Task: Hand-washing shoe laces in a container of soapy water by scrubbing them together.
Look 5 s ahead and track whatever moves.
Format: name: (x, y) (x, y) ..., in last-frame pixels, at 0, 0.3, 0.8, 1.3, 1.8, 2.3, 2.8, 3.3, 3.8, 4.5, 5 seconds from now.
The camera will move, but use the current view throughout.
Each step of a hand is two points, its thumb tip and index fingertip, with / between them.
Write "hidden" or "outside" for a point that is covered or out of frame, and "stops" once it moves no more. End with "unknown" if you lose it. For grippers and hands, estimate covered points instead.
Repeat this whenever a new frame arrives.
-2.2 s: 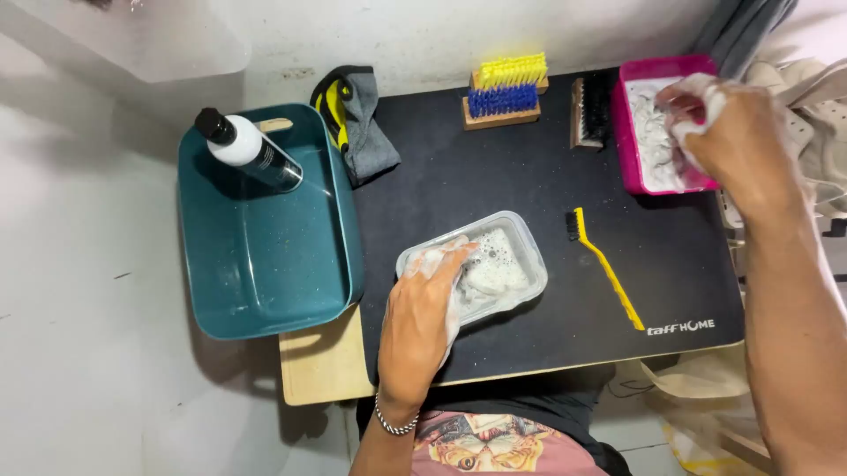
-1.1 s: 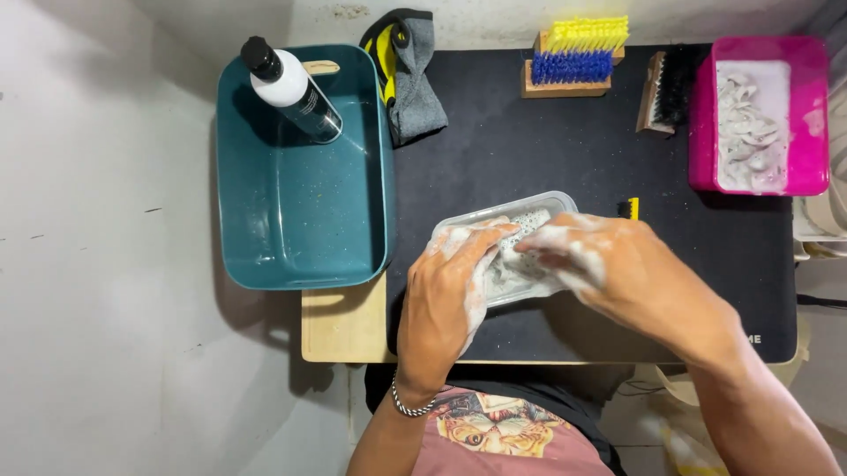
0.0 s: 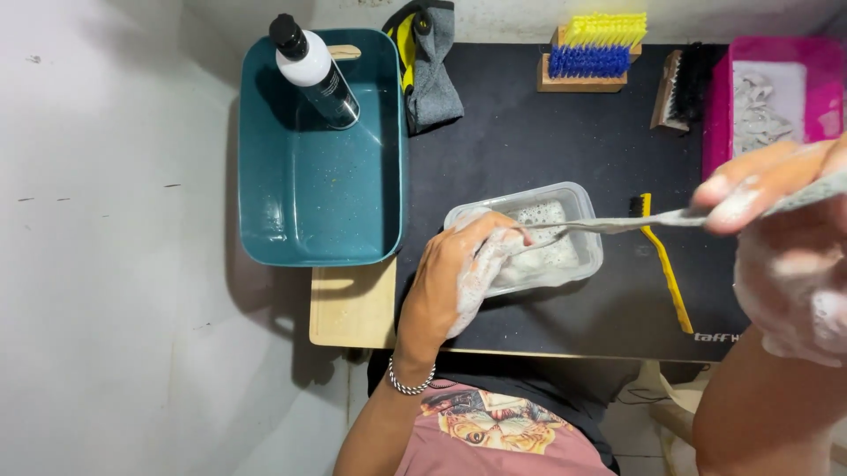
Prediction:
soapy white shoelace bunch: (609, 225) (569, 230) (571, 216) (584, 222) (536, 243) (541, 225) (552, 234) (547, 242) (571, 232) (549, 221) (523, 215)
left hand: (502, 247)/(528, 247) (558, 246)/(569, 219) (563, 269)/(553, 210) (519, 227)/(516, 256) (535, 219)/(538, 243) (500, 206)/(500, 237) (533, 233)/(525, 273) (545, 215)/(529, 256) (561, 236)/(542, 258) (527, 196)/(529, 199) (518, 205)/(534, 195)
right hand: outside/(799, 211) (563, 249)/(559, 178) (570, 233)/(565, 239) (627, 205)/(630, 223) (530, 252)/(526, 227) (598, 217)/(558, 207) (576, 201)/(549, 222) (561, 197)/(547, 234) (565, 200)/(572, 229) (560, 179)/(549, 199) (535, 226)/(552, 194)

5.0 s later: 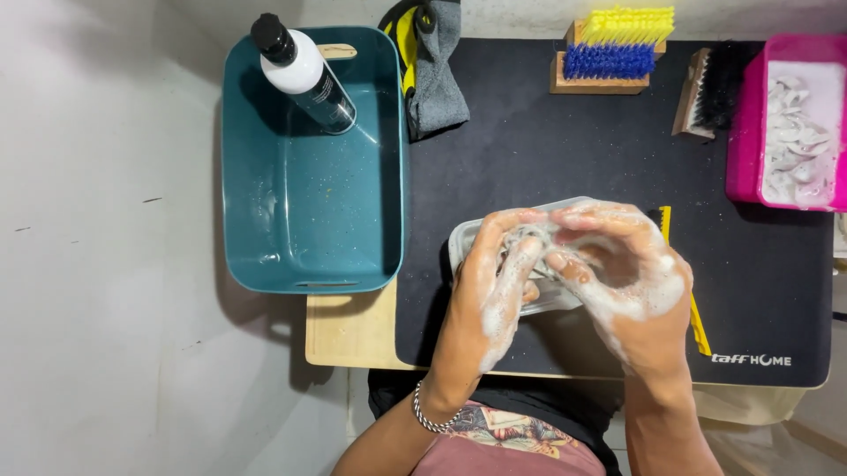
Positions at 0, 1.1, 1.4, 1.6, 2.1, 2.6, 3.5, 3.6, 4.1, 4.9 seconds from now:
soapy white shoelace bunch: (536, 249) (557, 278) (576, 289) (587, 258) (566, 280) (577, 277) (570, 269) (550, 270) (575, 270) (548, 284)
left hand: (532, 242)/(548, 226) (518, 243)/(542, 265) (584, 263)/(561, 229) (575, 266)/(581, 271) (552, 231)/(554, 257) (590, 242)/(581, 245) (555, 256)/(553, 300) (534, 240)/(525, 293) (569, 267)/(560, 303) (549, 247)/(529, 282)
right hand: (549, 260)/(568, 226) (595, 258)/(566, 252) (593, 235)/(593, 267) (605, 200)/(603, 252) (603, 224)/(595, 295) (609, 258)/(615, 281) (594, 207)/(592, 261) (578, 244)/(579, 295) (600, 212)/(598, 255) (572, 252)/(593, 314)

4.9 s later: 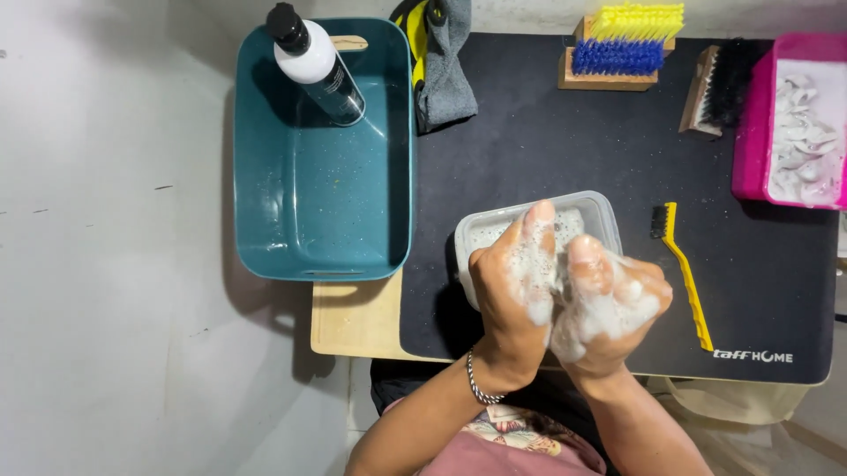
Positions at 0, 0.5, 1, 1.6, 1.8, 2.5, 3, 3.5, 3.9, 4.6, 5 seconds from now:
soapy white shoelace bunch: (561, 275) (582, 255) (552, 235) (540, 225) (537, 237) (571, 243) (565, 266) (581, 259) (554, 283) (592, 256) (563, 262)
left hand: (564, 237)/(541, 273) (561, 252)/(560, 222) (537, 252)/(514, 219) (540, 267)/(545, 231) (517, 252)/(534, 222) (546, 259)/(519, 223) (559, 214)/(552, 281) (578, 238)/(568, 283) (560, 208)/(527, 274) (579, 244)/(570, 302) (569, 221)/(544, 272)
right hand: (587, 243)/(605, 306) (656, 188)/(617, 259) (592, 240)/(587, 222) (540, 258)/(568, 231) (564, 259)/(568, 253) (589, 252)/(577, 219) (596, 208)/(594, 232) (595, 213)/(603, 235) (561, 266)/(566, 239) (584, 221)/(610, 237) (589, 205)/(593, 262)

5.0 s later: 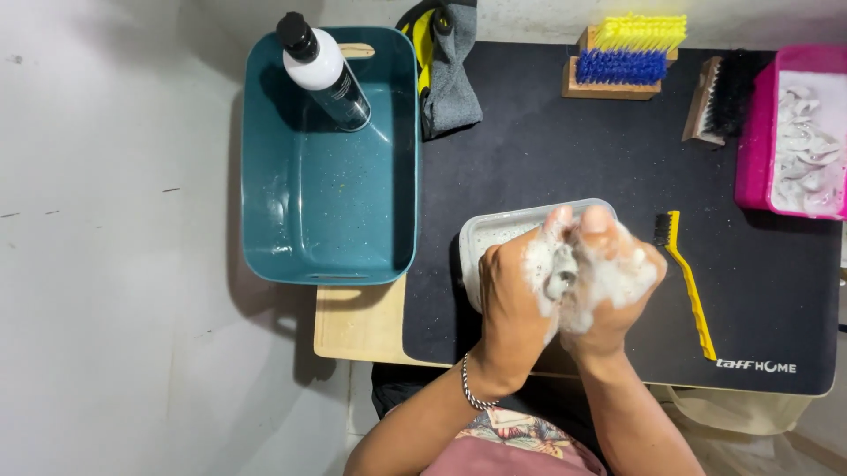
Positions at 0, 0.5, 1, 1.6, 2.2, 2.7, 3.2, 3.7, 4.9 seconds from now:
soapy white shoelace bunch: (562, 268) (595, 249) (557, 239) (569, 245) (571, 268) (583, 272) (582, 256) (566, 282) (585, 258)
left hand: (569, 228)/(544, 279) (593, 245)/(580, 266) (538, 239)/(534, 214) (556, 243)/(545, 236) (558, 245)/(551, 303) (563, 290)/(559, 256) (583, 245)/(589, 253) (563, 246)/(557, 224) (547, 224)/(542, 260)
right hand: (588, 212)/(593, 268) (685, 219)/(591, 216) (558, 248)/(568, 211) (600, 217)/(588, 212) (607, 215)/(574, 239) (618, 212)/(597, 243) (609, 201)/(603, 259) (593, 263)/(600, 299) (654, 215)/(620, 262)

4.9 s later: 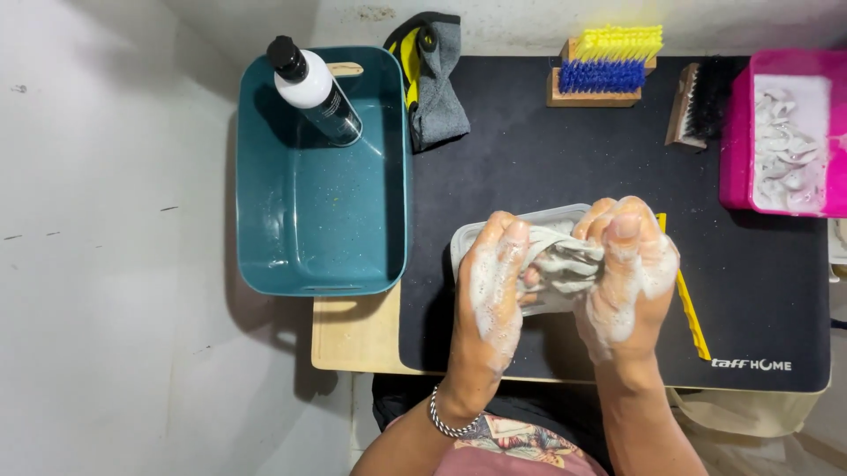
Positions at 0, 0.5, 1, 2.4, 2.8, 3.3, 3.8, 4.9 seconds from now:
soapy white shoelace bunch: (564, 259) (561, 239) (564, 254) (537, 284) (566, 277) (579, 247) (575, 273) (577, 261)
left hand: (526, 227)/(525, 263) (541, 236)/(567, 229) (559, 252)/(569, 246) (541, 271)/(492, 231) (553, 259)/(561, 289) (578, 290)/(561, 306) (588, 260)/(566, 284) (604, 267)/(577, 269)
right hand: (624, 215)/(600, 261) (593, 217)/(605, 208) (594, 251)/(539, 214) (546, 271)/(563, 326) (552, 275)/(570, 318) (575, 250)/(579, 281) (578, 280)/(601, 325) (595, 241)/(595, 265)

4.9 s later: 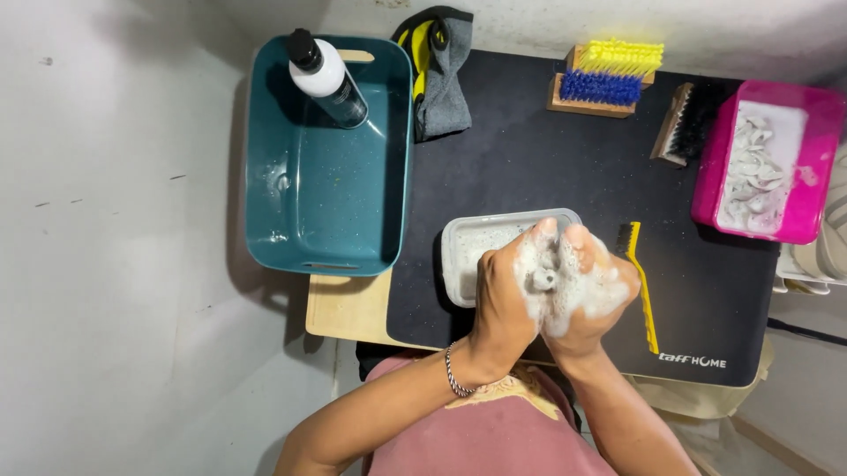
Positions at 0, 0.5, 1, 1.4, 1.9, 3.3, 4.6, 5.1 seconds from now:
soapy white shoelace bunch: (548, 270) (526, 267) (538, 242) (531, 245) (532, 254) (551, 258) (564, 258) (543, 254)
left hand: (570, 278)/(547, 277) (494, 200)/(522, 246) (543, 252)/(530, 230) (500, 248)/(517, 210) (522, 258)/(518, 213) (533, 252)/(535, 245) (577, 298)/(554, 327) (522, 223)/(522, 252)
right hand: (565, 254)/(564, 273) (553, 260)/(536, 283) (562, 251)/(591, 226) (575, 259)/(592, 233) (520, 272)/(541, 241) (521, 262)/(552, 230) (577, 197)/(559, 236) (559, 219)/(538, 216)

